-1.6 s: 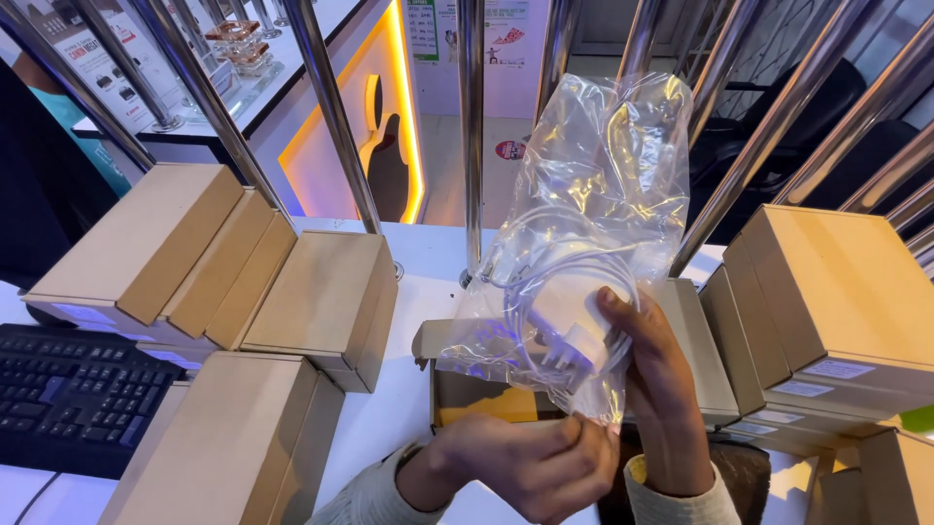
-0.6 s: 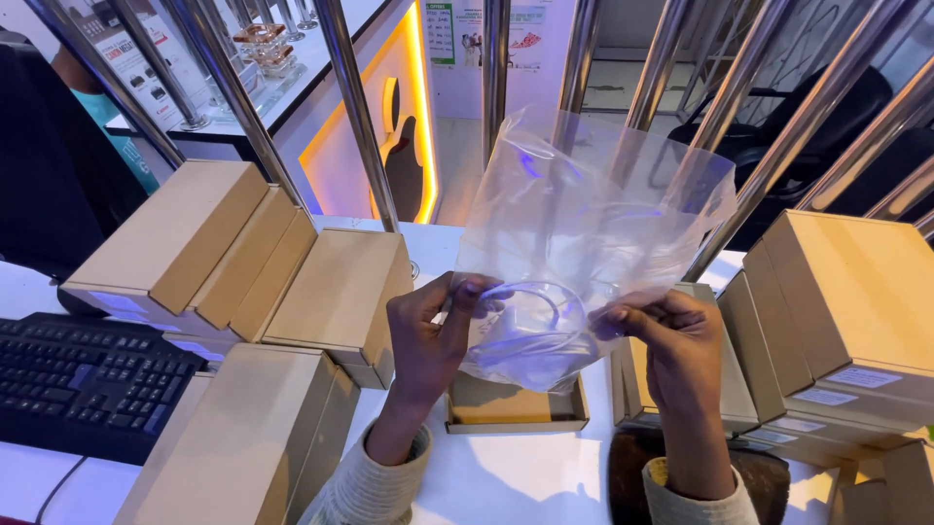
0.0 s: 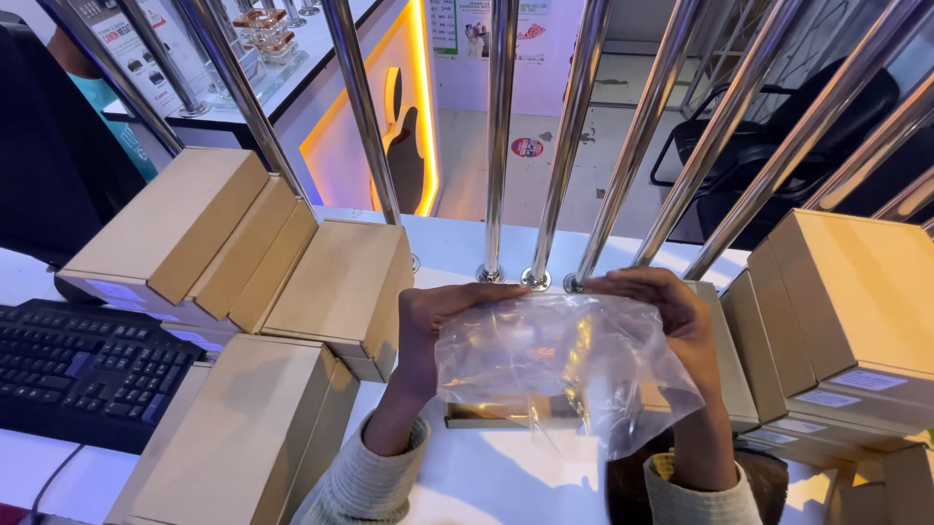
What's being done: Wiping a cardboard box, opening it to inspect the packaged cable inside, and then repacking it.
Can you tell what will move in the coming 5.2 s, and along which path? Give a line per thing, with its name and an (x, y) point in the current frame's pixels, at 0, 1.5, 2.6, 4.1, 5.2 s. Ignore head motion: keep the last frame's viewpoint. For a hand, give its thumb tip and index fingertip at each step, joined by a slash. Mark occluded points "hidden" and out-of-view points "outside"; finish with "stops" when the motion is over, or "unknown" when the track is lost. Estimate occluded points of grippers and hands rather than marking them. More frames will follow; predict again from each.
white charger and cable in clear plastic bag: (552, 357) (540, 373) (590, 425) (573, 417) (559, 408)
left hand: (519, 321)/(524, 293) (499, 315)/(524, 329) (525, 380)/(492, 366) (518, 359)/(520, 344) (549, 372)/(536, 324)
right hand: (612, 328)/(613, 282) (672, 385)/(721, 294) (672, 376)/(684, 346) (654, 344)/(642, 344) (655, 359)/(623, 347)

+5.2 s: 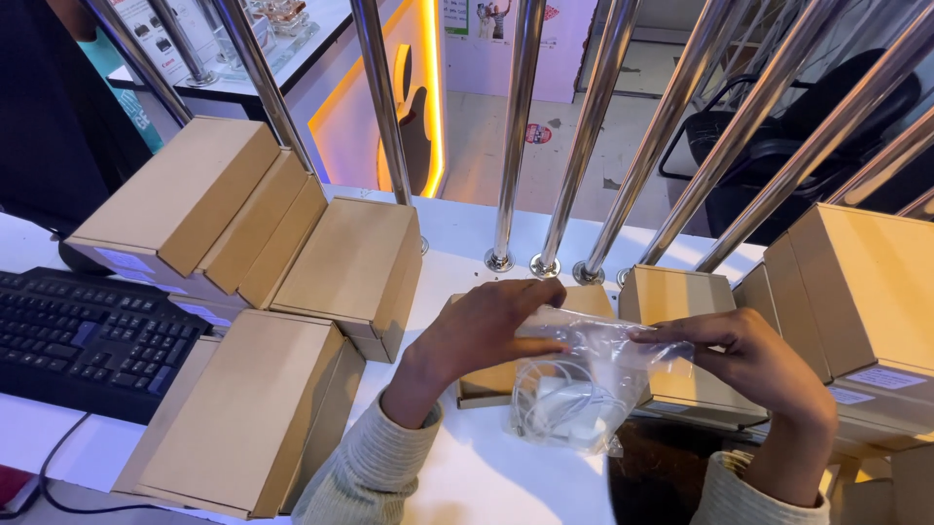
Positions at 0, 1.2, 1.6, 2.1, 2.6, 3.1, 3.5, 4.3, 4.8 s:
white charger and cable in clear plastic bag: (572, 397) (571, 411) (575, 413) (570, 412) (567, 410) (567, 414) (567, 415) (559, 427) (593, 418)
left hand: (565, 360)/(553, 311) (590, 395)/(567, 350) (561, 387)/(575, 356) (565, 397)/(561, 370) (550, 361)/(562, 366) (563, 425)/(560, 354) (557, 382)/(551, 367) (559, 411)/(552, 358) (589, 395)/(571, 373)
right hand: (671, 352)/(639, 338) (662, 374)/(605, 379) (657, 440)/(626, 385) (622, 401)/(597, 371) (609, 402)/(587, 365) (599, 375)/(589, 365) (601, 370)/(576, 362) (573, 382)/(573, 376) (599, 377)/(595, 371)

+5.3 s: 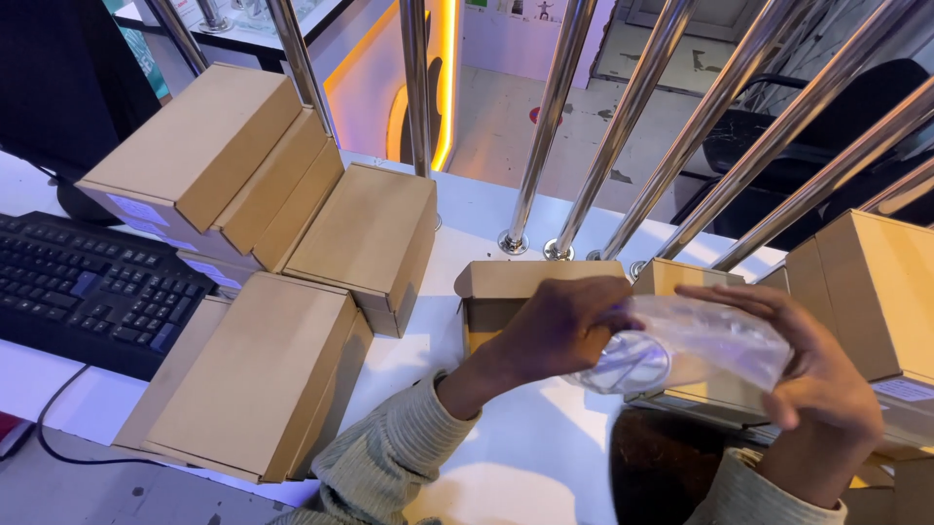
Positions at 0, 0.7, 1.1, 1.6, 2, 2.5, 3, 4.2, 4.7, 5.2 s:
white charger and cable in clear plastic bag: (649, 354) (615, 304) (613, 307) (633, 318) (637, 313) (663, 307) (725, 297) (638, 293) (656, 295) (662, 299)
left hand: (618, 320)/(613, 320) (622, 302)/(602, 244) (602, 276)/(600, 268) (603, 302)/(611, 286) (595, 306)/(606, 262) (638, 340)/(651, 295) (637, 351)/(676, 338) (552, 238)/(551, 252) (553, 250)/(558, 266) (519, 243)/(527, 264)
right hand: (769, 419)/(710, 308) (615, 310)/(644, 267) (620, 303)/(642, 270) (606, 320)/(628, 276) (618, 359)/(634, 286) (622, 337)/(639, 290) (675, 311)/(692, 283) (660, 338)/(642, 298) (678, 316)/(639, 322) (667, 340)/(652, 325)

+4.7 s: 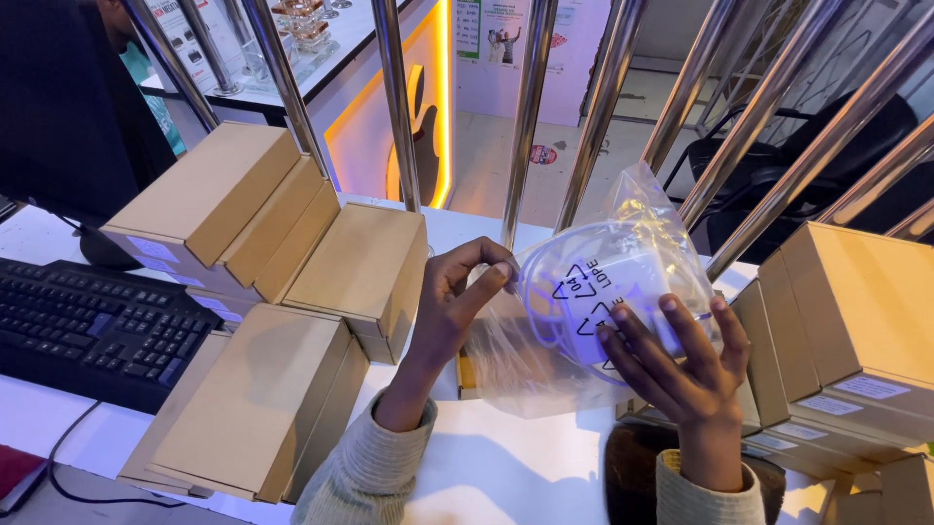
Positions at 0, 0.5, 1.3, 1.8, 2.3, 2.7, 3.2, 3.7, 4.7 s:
white charger and cable in clear plastic bag: (610, 299) (617, 303) (596, 299) (561, 267) (604, 257) (606, 262) (706, 258) (528, 348) (518, 342)
brown cardboard adapter box: (518, 350) (518, 350) (518, 350) (518, 350) (518, 350) (518, 350) (518, 350) (522, 324) (518, 318)
left hand: (513, 262)/(521, 278) (482, 258)/(495, 278) (635, 351)/(543, 227) (607, 325)/(537, 202) (626, 329)/(569, 227) (615, 343)/(554, 225) (486, 337)/(502, 267) (462, 278)/(475, 266) (469, 280)/(484, 261)
right hand: (634, 318)/(598, 326) (627, 342)/(613, 329) (620, 319)/(639, 276) (606, 341)/(589, 297) (634, 280)/(616, 273) (616, 315)/(595, 308) (732, 288)/(721, 229) (554, 365)/(528, 328) (552, 341)/(561, 309)

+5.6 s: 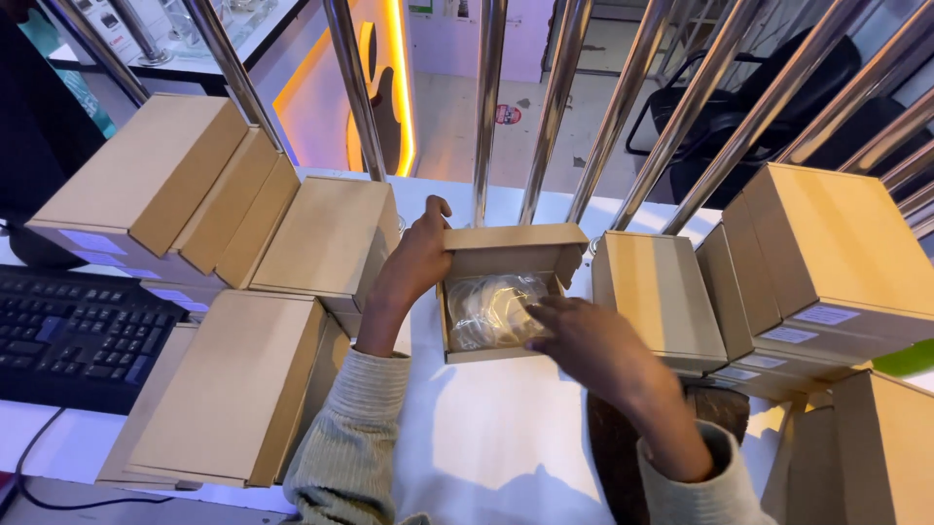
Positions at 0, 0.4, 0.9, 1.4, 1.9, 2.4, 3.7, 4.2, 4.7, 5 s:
brown cardboard adapter box: (505, 303) (511, 305) (510, 315) (503, 313) (505, 329) (505, 332) (501, 349) (511, 354) (494, 393) (482, 402)
left hand: (438, 256)/(449, 219) (445, 256)/(462, 232) (439, 285)/(445, 256) (440, 267)/(436, 255) (424, 379)/(439, 354) (433, 378)/(443, 345) (457, 372)/(442, 298) (455, 362)/(444, 328) (452, 412)/(450, 364) (433, 428)/(428, 377)
right hand: (527, 341)/(523, 310) (473, 323)/(475, 297) (586, 332)/(613, 309) (577, 257)/(570, 263) (603, 383)/(582, 351) (578, 377)/(568, 374) (552, 379)/(557, 311) (547, 395)/(577, 322) (513, 437)/(524, 381) (497, 446)/(507, 420)

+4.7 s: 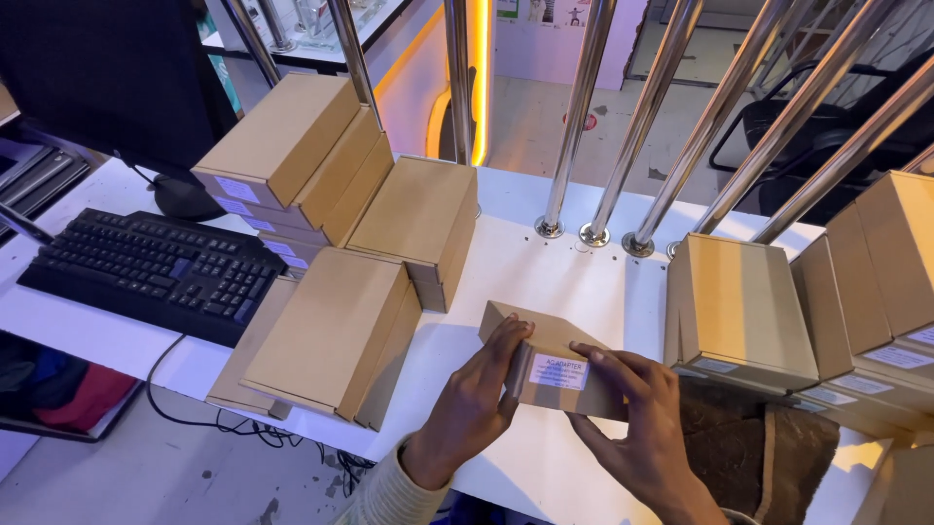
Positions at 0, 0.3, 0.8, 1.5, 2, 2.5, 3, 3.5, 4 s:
brown cardboard adapter box: (562, 365) (550, 368) (525, 379) (504, 405) (557, 473) (547, 498) (494, 447) (467, 416) (473, 416)
left hand: (519, 374)/(525, 326) (500, 386)/(505, 334) (475, 391)/(448, 331) (445, 437)/(374, 357) (358, 411)/(225, 398) (361, 409)/(247, 392) (357, 406)/(227, 389) (359, 416)/(220, 397) (366, 428)/(224, 401)
right hand: (574, 410)/(594, 355) (561, 411)/(578, 383) (557, 414)/(580, 346) (528, 444)/(555, 378) outside/(619, 452) outside/(602, 482) (514, 486)/(537, 425) (485, 457)/(505, 397) (488, 455)/(524, 387)

